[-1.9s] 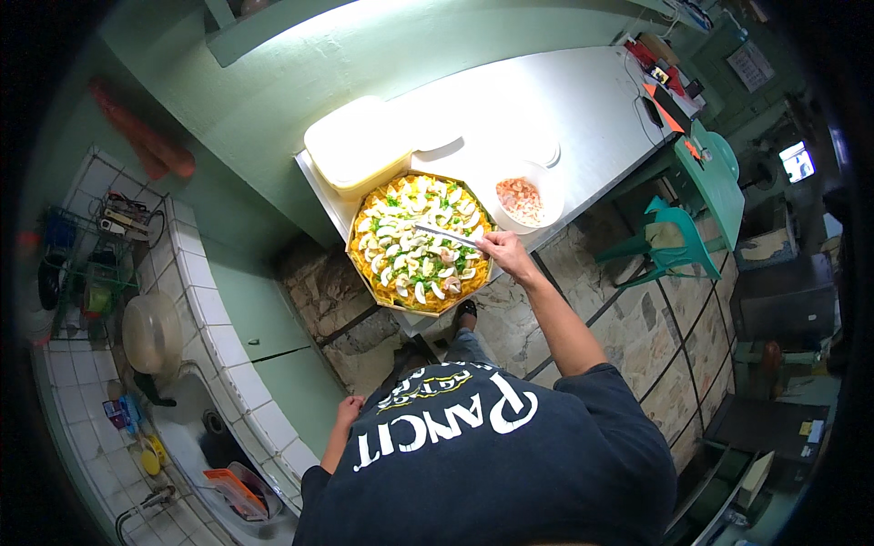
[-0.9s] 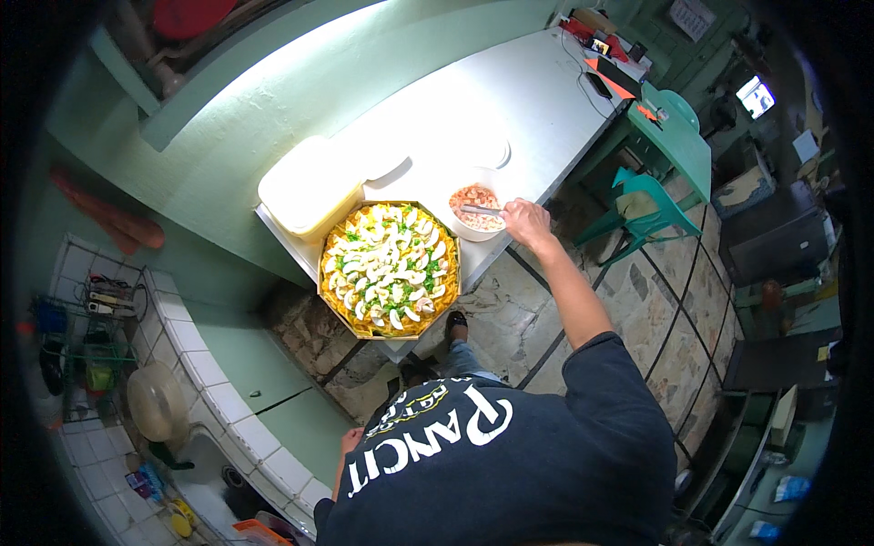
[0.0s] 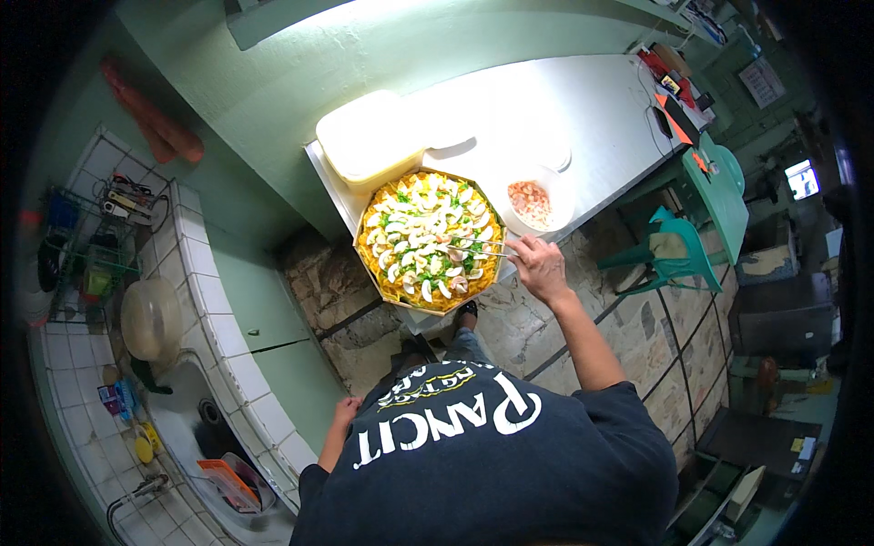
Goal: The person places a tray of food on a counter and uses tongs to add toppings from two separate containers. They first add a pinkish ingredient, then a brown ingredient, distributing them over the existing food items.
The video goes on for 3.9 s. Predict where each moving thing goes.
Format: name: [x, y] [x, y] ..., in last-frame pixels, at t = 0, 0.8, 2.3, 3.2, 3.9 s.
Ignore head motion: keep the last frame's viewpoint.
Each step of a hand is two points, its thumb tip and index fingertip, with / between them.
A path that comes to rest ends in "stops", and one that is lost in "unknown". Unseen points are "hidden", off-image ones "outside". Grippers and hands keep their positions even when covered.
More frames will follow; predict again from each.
metal tongs: [481, 250] [548, 212] [561, 204] [556, 205] [431, 241]
right hand: [512, 256]/[512, 243] [566, 211]/[571, 213] [577, 209]/[582, 211] [576, 212]/[579, 217] [467, 245]/[468, 243]

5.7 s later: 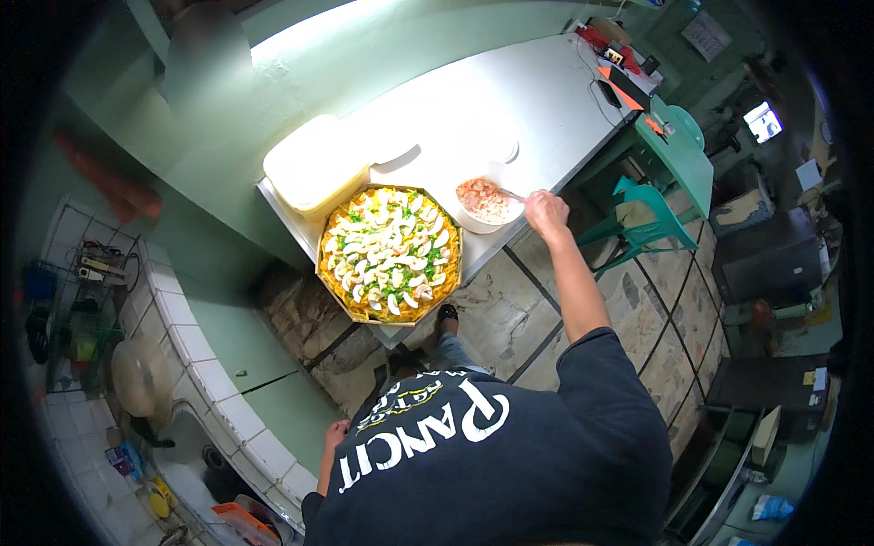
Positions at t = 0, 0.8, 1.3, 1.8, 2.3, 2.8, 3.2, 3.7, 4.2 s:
metal tongs: [511, 195] [488, 202] [505, 191] [506, 187] [463, 243] [480, 215] [511, 187] [493, 206] [474, 274]
right hand: [529, 197]/[534, 201] [524, 219]/[523, 219] [522, 195]/[528, 199] [526, 191]/[532, 195] [499, 247]/[499, 245] [514, 228]/[514, 229] [529, 191]/[534, 195] [530, 219]/[529, 216] [506, 281]/[504, 268]

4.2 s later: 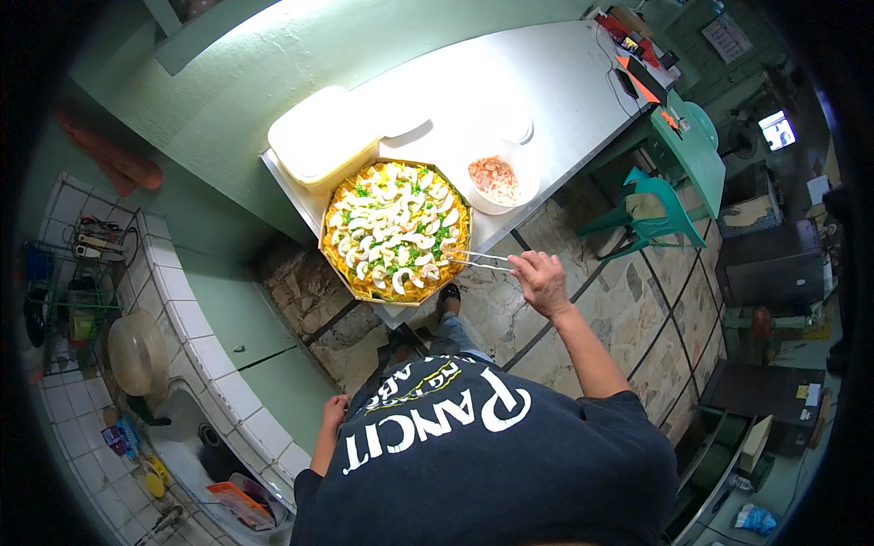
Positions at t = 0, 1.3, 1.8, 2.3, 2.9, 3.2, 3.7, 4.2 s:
metal tongs: [483, 261] [524, 175] [512, 171] [452, 181] [421, 179] [506, 128] [520, 172] [428, 208]
right hand: [516, 270]/[515, 257] [544, 182]/[548, 185] [541, 185]/[541, 181] [480, 185]/[481, 179] [447, 182]/[450, 178] [537, 150]/[538, 145] [540, 177]/[543, 181] [459, 217]/[458, 209]

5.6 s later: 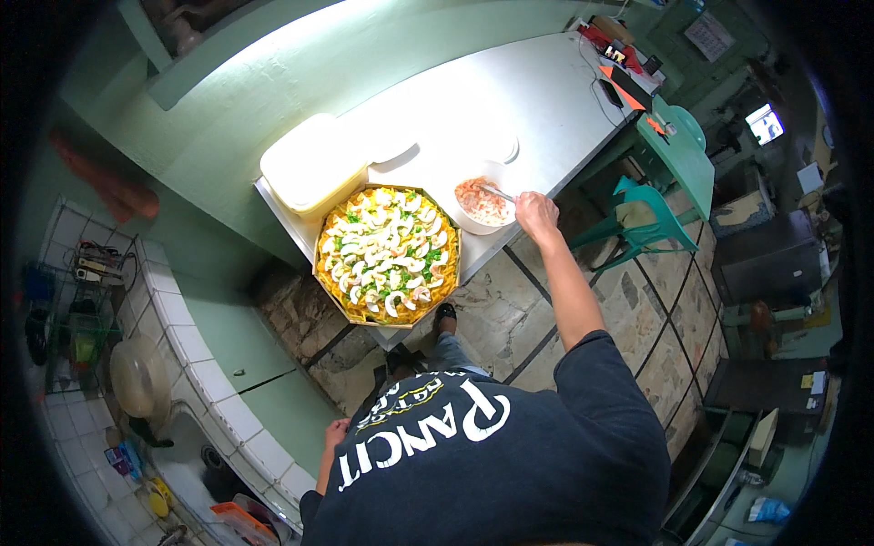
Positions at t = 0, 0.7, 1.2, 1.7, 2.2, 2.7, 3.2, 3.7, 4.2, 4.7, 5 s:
metal tongs: [500, 194] [424, 262] [434, 272] [435, 278] [403, 261] [392, 246] [397, 251] [397, 258] [511, 197] [506, 190] [465, 223]
right hand: [515, 197]/[523, 203] [463, 270]/[460, 260] [469, 277]/[470, 271] [468, 282]/[468, 275] [429, 256]/[438, 273] [418, 251]/[423, 247] [425, 253]/[430, 250] [428, 260]/[429, 251] [529, 203]/[534, 208] [525, 196]/[528, 200] [503, 230]/[502, 225]

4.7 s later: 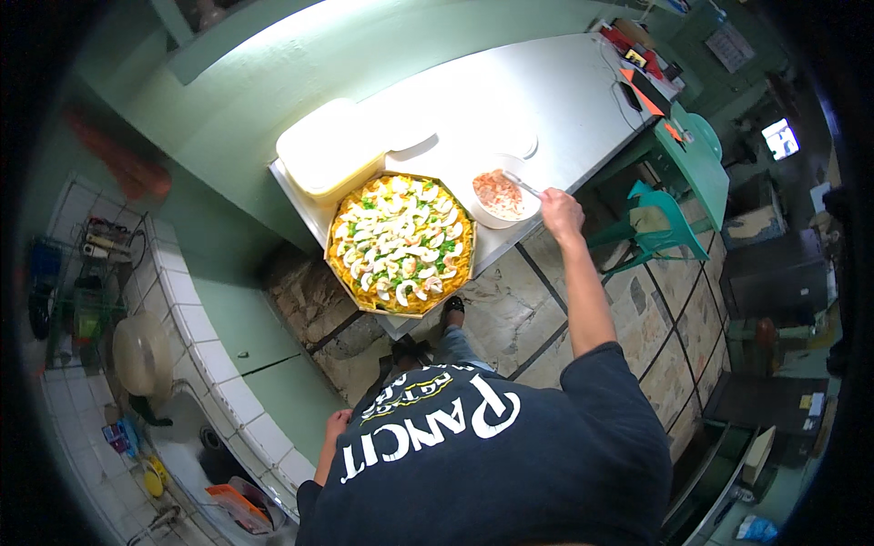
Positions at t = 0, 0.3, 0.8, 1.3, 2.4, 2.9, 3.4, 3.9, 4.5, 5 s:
metal tongs: [523, 186] [482, 215] [472, 253] [467, 233] [529, 186] [522, 187] [531, 196] [456, 201] [459, 193] [383, 235]
left hand: [348, 410]/[352, 410] [352, 408]/[356, 408] [351, 407]/[355, 408] [350, 409]/[353, 409] [349, 404]/[351, 404] [348, 407]/[351, 407] [349, 406]/[352, 406] [352, 407]/[354, 407] [353, 414]/[357, 414] [383, 400]/[383, 399]
right hand: [542, 193]/[544, 196] [519, 225]/[518, 220] [502, 263]/[502, 259] [495, 240]/[497, 239] [555, 207]/[555, 206] [541, 192]/[545, 197] [551, 199]/[556, 204] [490, 203]/[491, 203] [498, 196]/[497, 196] [408, 220]/[413, 219]

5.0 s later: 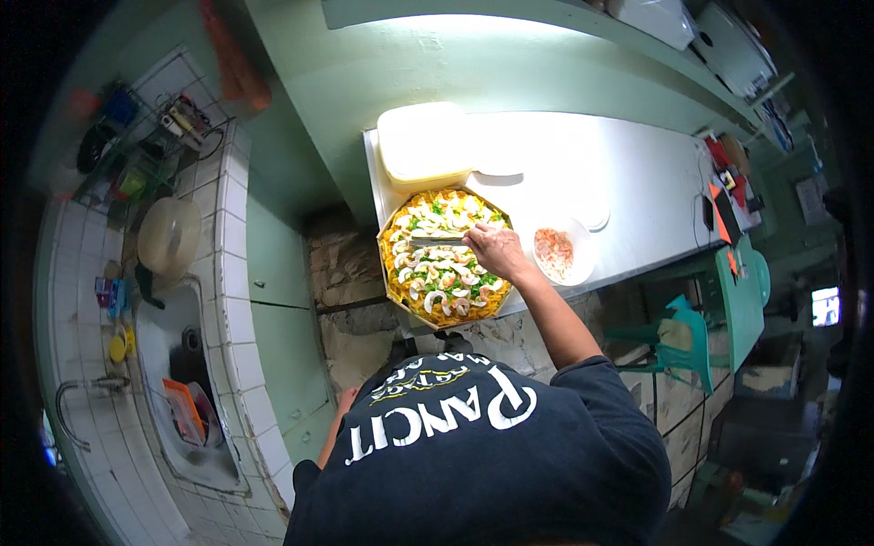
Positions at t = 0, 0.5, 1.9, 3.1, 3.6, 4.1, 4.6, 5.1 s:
metal tongs: [438, 242] [440, 260] [669, 181] [562, 220] [566, 201] [529, 193] [441, 169] [457, 204]
round translucent white lid: [586, 209] [586, 209] [614, 199] [589, 236] [585, 228] stops
round white tub of shrimp: [561, 251] [561, 251] [561, 251] [580, 242] [580, 235] stops
pale yellow rectangular container lid: [425, 139] [425, 139] [425, 139] [425, 139] [429, 141] [422, 106] [419, 96] [419, 96]
left hand: [363, 385]/[364, 385] [366, 403]/[365, 404] [379, 420]/[379, 421] [352, 235]/[351, 225] [410, 190]/[411, 165] [403, 117]/[407, 109] [369, 109]/[369, 92] [326, 379]/[322, 370]
right hand: [466, 239]/[471, 240] [469, 264]/[473, 261] [638, 203]/[636, 203] [576, 239]/[576, 227] [567, 225]/[566, 220] [530, 216]/[535, 220] [454, 178]/[464, 183] [481, 222]/[484, 213]

